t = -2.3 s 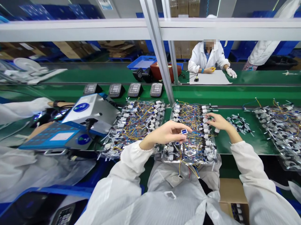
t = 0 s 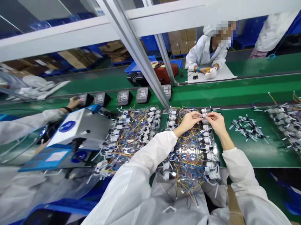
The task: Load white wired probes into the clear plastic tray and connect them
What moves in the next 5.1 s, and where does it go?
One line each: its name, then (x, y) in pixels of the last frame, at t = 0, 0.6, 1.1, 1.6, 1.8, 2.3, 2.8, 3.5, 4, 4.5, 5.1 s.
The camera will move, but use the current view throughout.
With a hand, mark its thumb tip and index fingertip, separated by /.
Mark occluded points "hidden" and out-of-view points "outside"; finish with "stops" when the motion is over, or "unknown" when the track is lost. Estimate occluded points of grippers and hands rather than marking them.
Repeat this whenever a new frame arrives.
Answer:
white wired probe with blue sensor: (204, 114) (204, 114) (204, 114) (204, 114) (204, 114) (204, 114) (204, 114) (205, 115) (224, 105) (256, 104) (230, 109)
left hand: (204, 119)/(202, 115) (202, 119)/(201, 116) (202, 119)/(201, 116) (203, 120)/(202, 118) (203, 121)/(203, 119) (203, 121)/(203, 119) (203, 121)/(203, 119) (201, 126)/(205, 122) (205, 117)/(207, 106) (200, 112)/(200, 112) (154, 92)/(155, 88)
right hand: (205, 117)/(206, 116) (203, 118)/(206, 116) (203, 118)/(206, 118) (203, 119)/(207, 119) (204, 120)/(209, 121) (205, 119)/(208, 119) (204, 120)/(210, 121) (219, 111)/(224, 112) (249, 100)/(260, 101) outside (250, 107)/(255, 107)

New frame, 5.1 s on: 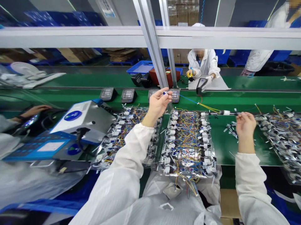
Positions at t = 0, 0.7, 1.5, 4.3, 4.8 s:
white wired probe with blue sensor: (226, 112) (205, 117) (204, 117) hidden hidden
white wired probe with blue sensor: (203, 114) (203, 114) (203, 114) hidden (220, 107)
left hand: (168, 93)/(168, 90) (206, 118)/(203, 115) (204, 118)/(205, 116) unknown
right hand: (241, 113)/(245, 113) (208, 114)/(211, 112) (204, 117)/(205, 116) unknown

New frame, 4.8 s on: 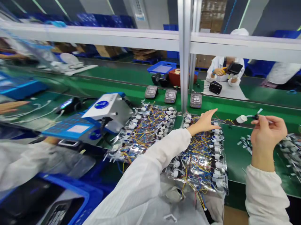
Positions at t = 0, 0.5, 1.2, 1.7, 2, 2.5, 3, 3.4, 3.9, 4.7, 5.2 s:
white wired probe with blue sensor: (241, 119) (293, 122) (216, 122) (217, 122) (217, 122) (217, 123) (217, 123) (217, 124) (217, 123) hidden hidden
left hand: (220, 128)/(218, 109) (206, 103)/(205, 102) (218, 110)/(217, 112) (220, 122)/(219, 119) (220, 122)/(219, 120) (219, 123)/(220, 122) (219, 123)/(220, 121) (219, 124)/(219, 123) (219, 124)/(219, 122) outside (194, 175)/(202, 178)
right hand: (257, 115)/(263, 117) outside (227, 121)/(230, 121) (220, 121)/(221, 121) (220, 121)/(222, 121) (218, 122)/(220, 123) (220, 122)/(223, 125) (220, 123)/(224, 127) (221, 123)/(224, 125) (204, 118)/(203, 116) (197, 122)/(197, 116)

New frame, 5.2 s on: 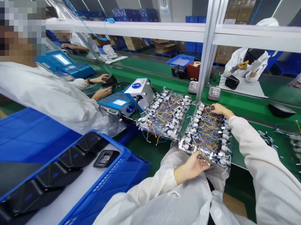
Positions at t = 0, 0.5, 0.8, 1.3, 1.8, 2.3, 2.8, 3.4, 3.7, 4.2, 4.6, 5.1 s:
clear plastic tray of wired probes: (207, 133) (208, 131) (208, 131) (209, 133) (209, 131) (210, 132) (206, 125) (187, 118) (176, 113) (171, 115) (167, 114) (164, 111)
left hand: (202, 151)/(208, 156) (203, 154)/(206, 156) (203, 157)/(207, 160) (202, 157)/(208, 164) (197, 155)/(203, 160) (200, 153)/(202, 155) (193, 149)/(197, 149) (171, 136)/(178, 138) (152, 124)/(159, 126) (151, 129)/(154, 131) (132, 125)/(131, 120) (131, 114)/(130, 112)
right hand: (210, 112)/(210, 107) (213, 108)/(213, 103) (213, 110)/(213, 104) (213, 110)/(212, 105) (212, 104)/(213, 98) (218, 106)/(220, 101) (213, 94)/(217, 87) (191, 86)/(198, 84) (178, 80)/(183, 76) (173, 93)/(175, 90) (177, 95)/(178, 92) (181, 136)/(184, 128)

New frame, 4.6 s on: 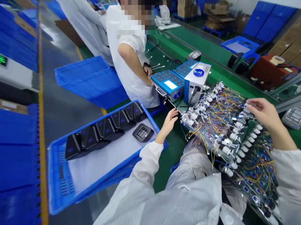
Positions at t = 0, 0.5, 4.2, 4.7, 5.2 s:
left hand: (178, 118)/(178, 111) (185, 109)/(184, 106) (195, 195)/(197, 187) unknown
right hand: (246, 107)/(248, 102) (236, 165)/(240, 154) unknown

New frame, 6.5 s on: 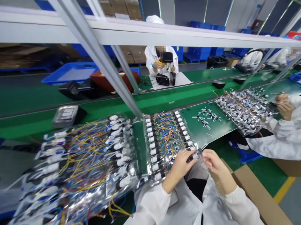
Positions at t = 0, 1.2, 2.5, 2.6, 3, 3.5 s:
small black connector with white tubes: (203, 149) (201, 153) (202, 156) (202, 156) (201, 154) (203, 149)
left hand: (196, 160)/(195, 153) (195, 160)/(195, 152) (196, 161)/(196, 156) (196, 161)/(196, 155) (196, 160)/(196, 156) (194, 151)/(196, 149)
right hand: (202, 155)/(204, 158) (197, 153)/(198, 154) (196, 155)/(197, 157) (197, 155)/(197, 156) (195, 156)/(197, 158) (209, 129)/(209, 128)

